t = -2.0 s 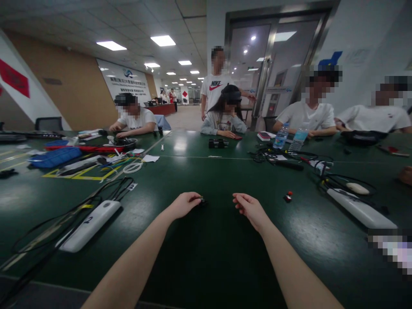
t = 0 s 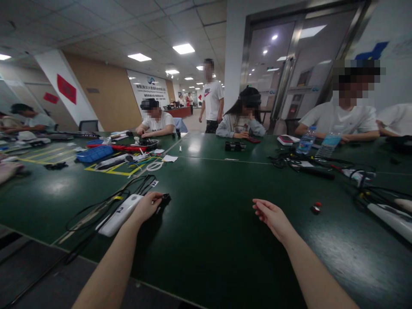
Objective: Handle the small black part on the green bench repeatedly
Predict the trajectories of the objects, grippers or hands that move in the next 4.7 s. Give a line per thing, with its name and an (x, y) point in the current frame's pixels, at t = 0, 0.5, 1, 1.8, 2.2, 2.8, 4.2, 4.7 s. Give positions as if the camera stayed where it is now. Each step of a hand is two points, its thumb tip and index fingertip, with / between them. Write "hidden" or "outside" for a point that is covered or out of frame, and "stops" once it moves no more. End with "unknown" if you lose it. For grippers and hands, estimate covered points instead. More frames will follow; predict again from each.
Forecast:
small black plastic part: (166, 199) (167, 198) (168, 197) (171, 197) (232, 206) (246, 212) stops
left hand: (162, 199)/(163, 197) (164, 200)/(164, 197) (165, 199)/(166, 196) (169, 198)/(170, 197) (229, 208)/(233, 208) (239, 218)/(247, 207) (238, 217)/(245, 204) (238, 217)/(246, 203)
right hand: (258, 203)/(254, 201) (259, 203)/(254, 201) (258, 204)/(253, 201) (259, 204)/(253, 201) (259, 203)/(254, 201) (257, 213)/(250, 204) (250, 217)/(244, 211) (247, 222)/(244, 214)

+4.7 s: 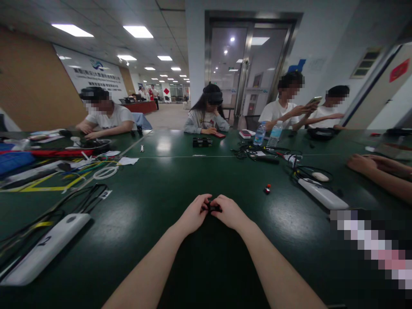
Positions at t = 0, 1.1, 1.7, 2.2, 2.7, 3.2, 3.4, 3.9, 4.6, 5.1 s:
small black plastic part: (211, 207) (210, 205) (213, 206) (214, 206) (212, 206) (213, 207) (215, 206) (154, 204) (135, 208) (136, 209)
tiny metal piece: hidden (231, 187) (221, 191) (220, 193) (213, 200) hidden hidden hidden hidden hidden
left hand: (205, 212)/(211, 197) (206, 212)/(208, 200) (208, 212)/(209, 213) (207, 212)/(209, 209) (210, 203)/(213, 199) (213, 206)/(216, 204) (211, 206)/(214, 205) (148, 204)/(149, 203) (129, 209)/(129, 207) (129, 211)/(130, 209)
right hand: (213, 214)/(210, 208) (234, 185)/(233, 186) (223, 193)/(223, 189) (221, 195)/(221, 191) (214, 205)/(212, 200) (215, 206)/(212, 198) (218, 201)/(215, 195) (224, 194)/(221, 191) stops

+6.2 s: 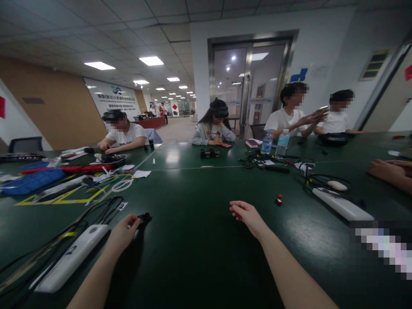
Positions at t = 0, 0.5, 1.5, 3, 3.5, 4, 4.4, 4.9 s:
small black plastic part: (145, 219) (139, 218) (134, 221) (221, 222) stops
left hand: (140, 219)/(138, 222) (135, 218)/(134, 220) (125, 228)/(128, 216) (214, 229)/(218, 221) (213, 227)/(215, 216) stops
right hand: (234, 207)/(230, 204) (234, 207)/(230, 204) (235, 207)/(230, 204) (230, 216)/(223, 211) (223, 229)/(216, 222) (223, 232)/(216, 224) (222, 230)/(217, 224) (245, 195)/(245, 194)

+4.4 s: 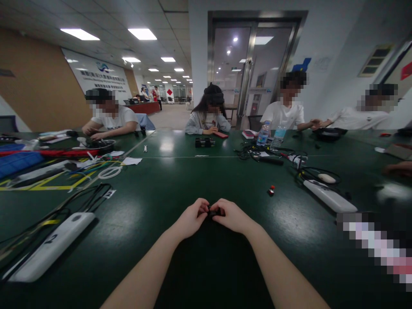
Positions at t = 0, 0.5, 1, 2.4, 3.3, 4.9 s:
small black plastic part: (212, 212) (213, 210) (214, 212) (213, 208) (215, 208) (125, 207)
tiny metal piece: hidden (237, 186) (239, 187) (216, 203) hidden hidden
left hand: (206, 214)/(209, 206) (205, 215)/(210, 207) (206, 215)/(211, 209) (206, 206)/(210, 203) (213, 209)/(215, 207) (118, 210)/(120, 211)
right hand: (215, 219)/(210, 213) (239, 185)/(239, 184) (242, 185)/(241, 184) (217, 207)/(217, 200) (218, 205)/(214, 201) (226, 197)/(221, 197)

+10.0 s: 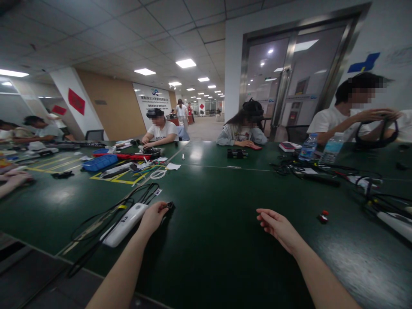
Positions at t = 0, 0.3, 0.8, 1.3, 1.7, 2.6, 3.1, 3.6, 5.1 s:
small black plastic part: (171, 207) (170, 207) (171, 207) (171, 207) (171, 207) (174, 208) (175, 209) (174, 209) (247, 224)
left hand: (167, 208)/(167, 206) (167, 209)/(168, 206) (166, 208)/(166, 206) (168, 207)/(167, 206) (167, 205)/(166, 206) (170, 209)/(171, 208) (172, 211)/(172, 211) (171, 209)/(171, 209) (235, 232)/(244, 220)
right hand: (263, 213)/(257, 211) (262, 213)/(257, 211) (262, 213)/(257, 211) (261, 213)/(257, 211) (261, 214)/(257, 211) (261, 214)/(257, 211) (261, 213)/(257, 211) (262, 214)/(257, 211) (258, 226)/(249, 217)

